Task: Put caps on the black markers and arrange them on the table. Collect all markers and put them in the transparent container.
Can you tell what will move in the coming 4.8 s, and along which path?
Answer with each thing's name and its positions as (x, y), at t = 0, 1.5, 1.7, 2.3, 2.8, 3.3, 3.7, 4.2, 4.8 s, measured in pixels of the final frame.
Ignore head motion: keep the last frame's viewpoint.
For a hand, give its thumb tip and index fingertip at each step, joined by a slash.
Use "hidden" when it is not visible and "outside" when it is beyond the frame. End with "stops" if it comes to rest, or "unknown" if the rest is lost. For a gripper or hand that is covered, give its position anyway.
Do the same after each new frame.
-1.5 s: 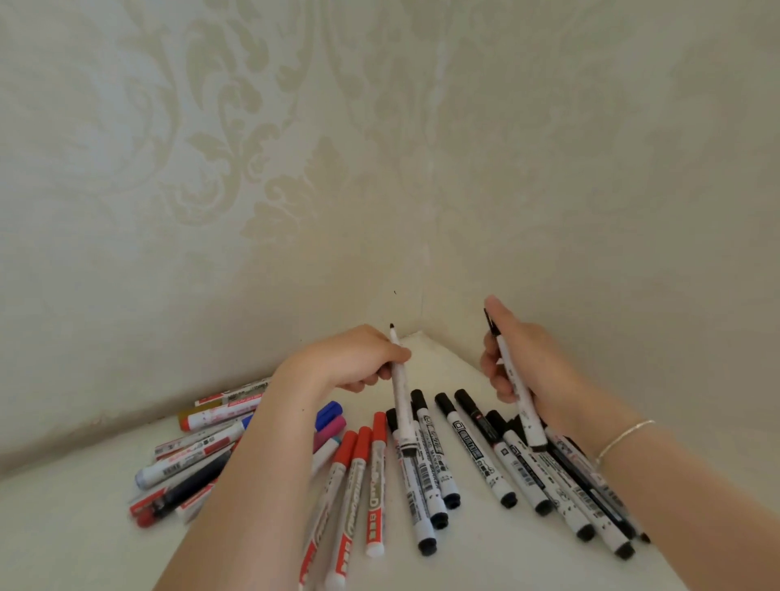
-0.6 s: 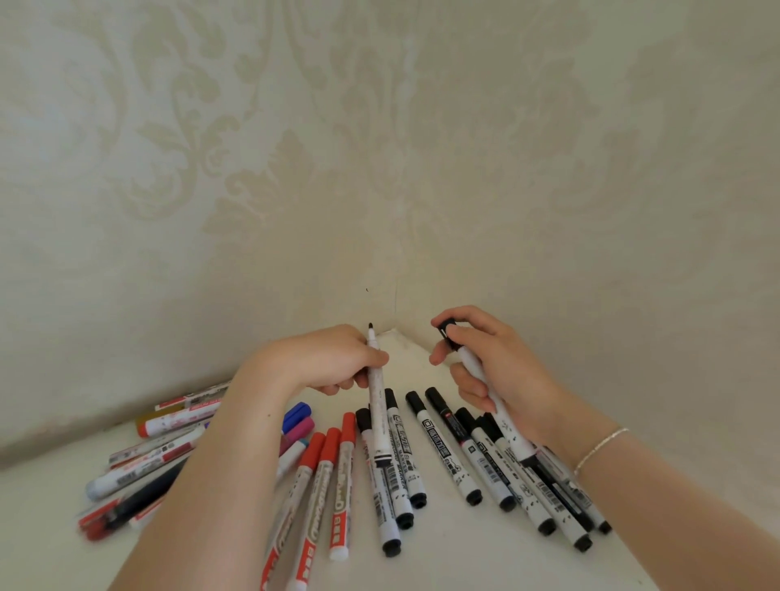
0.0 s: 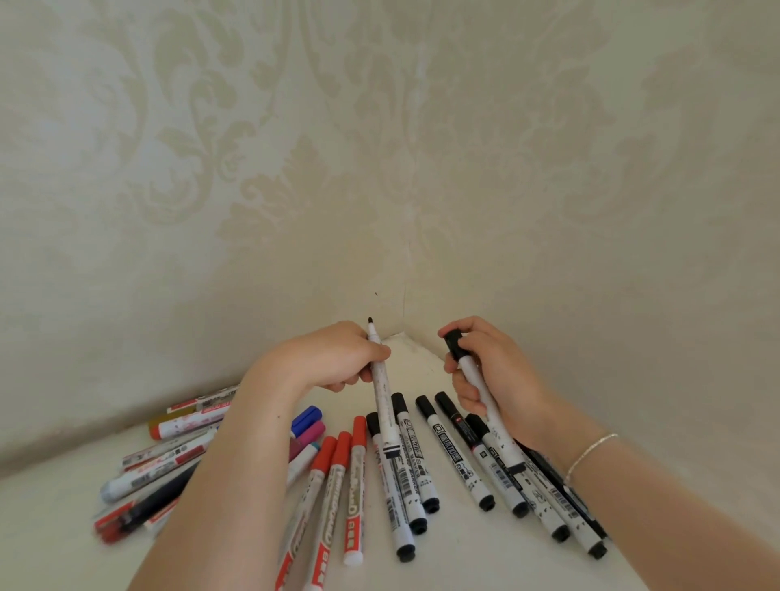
slim white marker with black tip: (383, 390) (391, 349) (395, 340) (394, 337) (379, 332) (396, 328) (484, 365) hidden hidden
white marker with black cap: (486, 400) (436, 446) stops
black marker cap: hidden (343, 295) (345, 292) (363, 304) (357, 317) (368, 301) (440, 321) hidden hidden
left hand: (385, 351)/(379, 370) (338, 286)/(348, 283) (344, 281)/(352, 284) (369, 292)/(362, 294) (363, 299)/(351, 311) (382, 299)/(371, 298) (365, 265)/(376, 267) (424, 469)/(416, 426) (428, 483)/(419, 423)
right hand: (459, 347)/(437, 339) (384, 360)/(357, 310) (391, 349)/(365, 309) (389, 343)/(381, 317) (373, 326)/(375, 329) (387, 331)/(389, 325) (475, 366)/(466, 328) (563, 456)/(556, 431) (509, 433)/(549, 431)

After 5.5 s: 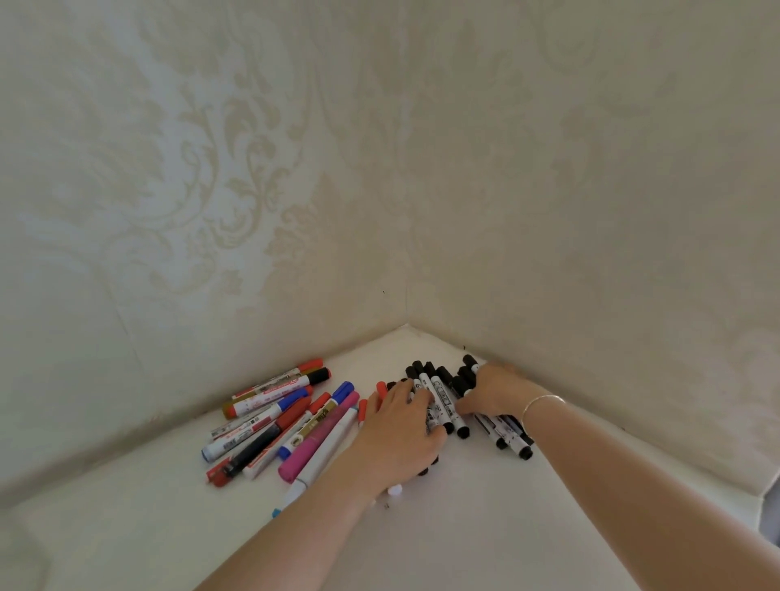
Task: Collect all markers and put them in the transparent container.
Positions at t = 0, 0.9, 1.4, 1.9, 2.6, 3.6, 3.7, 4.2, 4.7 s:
bunch of black markers: (487, 412) (424, 308) (398, 320) (383, 326) (376, 334) outside outside outside outside
round transparent jar: (17, 554) (17, 554) (17, 554) (17, 554) (17, 554) (17, 554) (17, 554) (12, 501) outside
left hand: (439, 419)/(432, 389) (399, 332)/(440, 338) (380, 334)/(404, 319) (378, 336)/(391, 321) (384, 350)/(391, 348) outside outside outside outside
right hand: (457, 404)/(478, 379) (404, 304)/(418, 288) (373, 320)/(393, 289) (356, 292)/(386, 282) (334, 283)/(367, 232) outside outside outside outside

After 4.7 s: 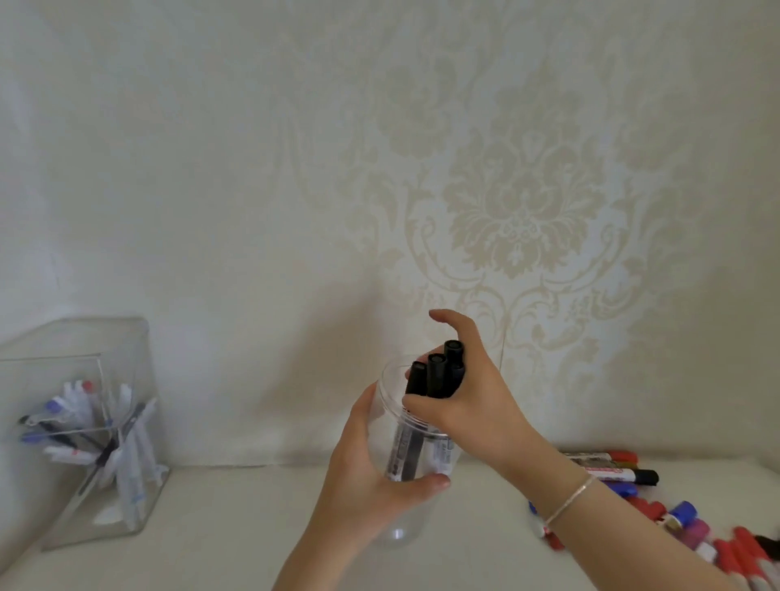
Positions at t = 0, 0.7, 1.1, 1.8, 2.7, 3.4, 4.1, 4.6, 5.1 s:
bunch of black markers: (427, 420) (430, 451) (481, 437) (741, 529) (751, 565) (722, 488) (660, 447) hidden hidden
round transparent jar: (412, 445) (416, 437) (463, 414) (658, 468) (679, 508) (672, 444) (620, 415) (598, 410) (595, 407)
left hand: (452, 484)/(393, 378) (451, 477)/(402, 386) (509, 468)/(447, 352) outside/(673, 407) outside/(701, 433) outside/(686, 374) (735, 493)/(614, 351) (693, 481)/(589, 354) (683, 475)/(583, 351)
right hand: (400, 399)/(424, 312) (423, 375)/(420, 405) (502, 354)/(486, 343) outside outside outside (687, 329)/(674, 332) (636, 366)/(670, 327) (631, 367)/(731, 274)

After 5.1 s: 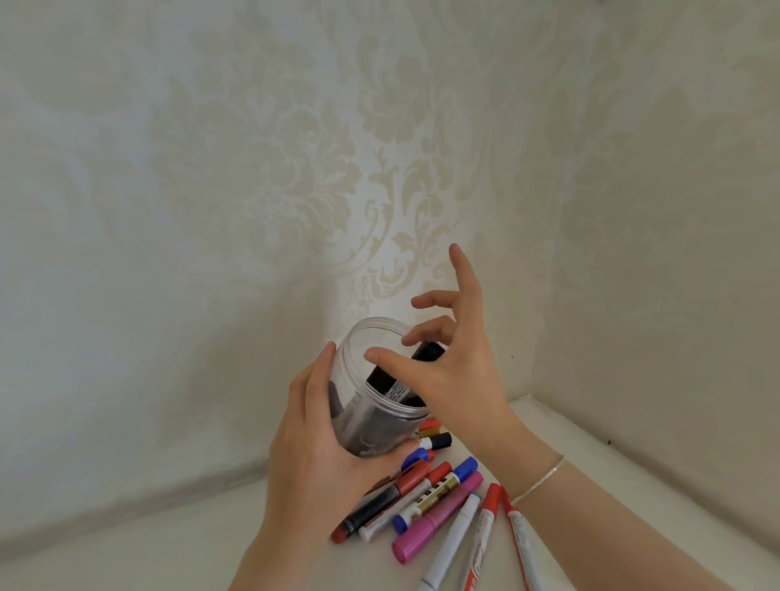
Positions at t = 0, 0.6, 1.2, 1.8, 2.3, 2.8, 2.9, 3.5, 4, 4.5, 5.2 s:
bunch of black markers: (402, 378) (386, 393) (387, 414) (381, 419) (397, 419) (394, 425) (395, 426) (397, 429) (400, 430) (412, 430) (404, 420)
round transparent jar: (379, 390) (372, 396) (379, 401) (372, 401) (381, 399) (380, 402) (382, 403) (387, 407) (388, 407) (400, 410) (385, 401)
bunch of three red markers: (503, 539) (503, 539) (503, 539) (503, 539) (503, 539) (514, 549) (517, 536) (468, 289) (473, 276) (482, 271) (456, 324)
left hand: (423, 451)/(336, 340) (412, 454)/(332, 339) (408, 455)/(335, 343) (401, 461)/(328, 343) (401, 466)/(329, 356) (403, 464)/(329, 357) (408, 461)/(329, 357) (406, 469)/(335, 359) (419, 469)/(343, 354) (430, 476)/(353, 356) (422, 466)/(339, 350)
right hand: (366, 353)/(443, 244) (373, 380)/(352, 374) (389, 402)/(366, 431) (380, 386)/(339, 398) (497, 479)/(553, 479) (487, 495)/(519, 440) (491, 482)/(522, 430) (439, 267)/(460, 298) (468, 242)/(464, 256) (469, 245)/(475, 263) (432, 305)/(429, 314)

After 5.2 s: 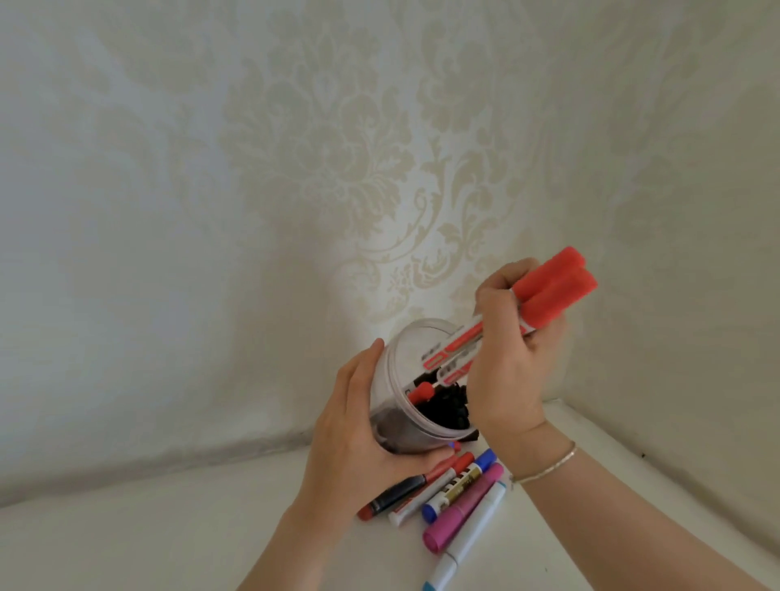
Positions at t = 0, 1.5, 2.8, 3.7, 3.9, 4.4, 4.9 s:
bunch of black markers: (447, 406) hidden (422, 414) (429, 419) (424, 415) (423, 416) (421, 410)
round transparent jar: (424, 388) (404, 387) (415, 388) (422, 392) (417, 389) stops
bunch of three red markers: (509, 317) (394, 398) (408, 418) (407, 439) (400, 433) (399, 425) (400, 420)
pink marker: (463, 507) (463, 507) (463, 507) (472, 453) (540, 364) (424, 357) (422, 376)
left hand: (457, 454)/(383, 333) (438, 440)/(365, 340) (429, 450)/(365, 343) (438, 450)/(372, 345) (437, 448)/(364, 344) stops
right hand: (483, 297)/(482, 305) (412, 384)/(397, 372) (498, 509)/(449, 461) (476, 460)/(475, 448) (521, 330)/(531, 304) (427, 357)/(434, 310) (512, 533)/(469, 514)

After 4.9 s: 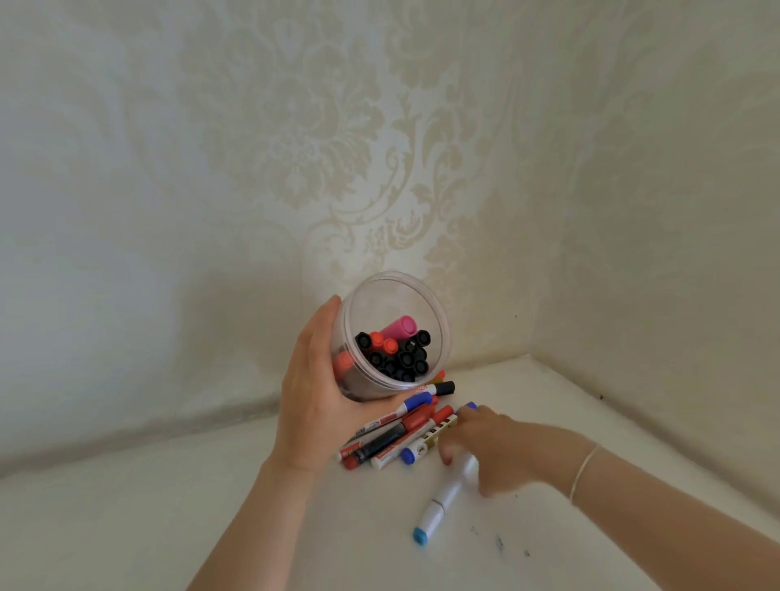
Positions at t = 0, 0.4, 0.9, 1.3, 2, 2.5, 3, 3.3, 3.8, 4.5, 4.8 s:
pink marker: (400, 328) (402, 330) (401, 331) (392, 323) (389, 326) (386, 328) (413, 322) (405, 319) (411, 324) stops
bunch of blue, red and teal markers: (433, 453) (436, 436) (433, 450) (476, 405) (477, 306) (469, 296) (450, 288) (465, 280) (424, 289) (365, 321) (368, 324)
right hand: (486, 467)/(447, 456) (471, 418)/(437, 388) (460, 438)/(437, 420) (522, 415)/(512, 419) (517, 337)/(503, 358) (466, 332)/(482, 358) (436, 314)/(420, 296) (472, 312)/(453, 299) (443, 316)/(415, 299) (377, 321)/(353, 303) (388, 292)/(370, 294)

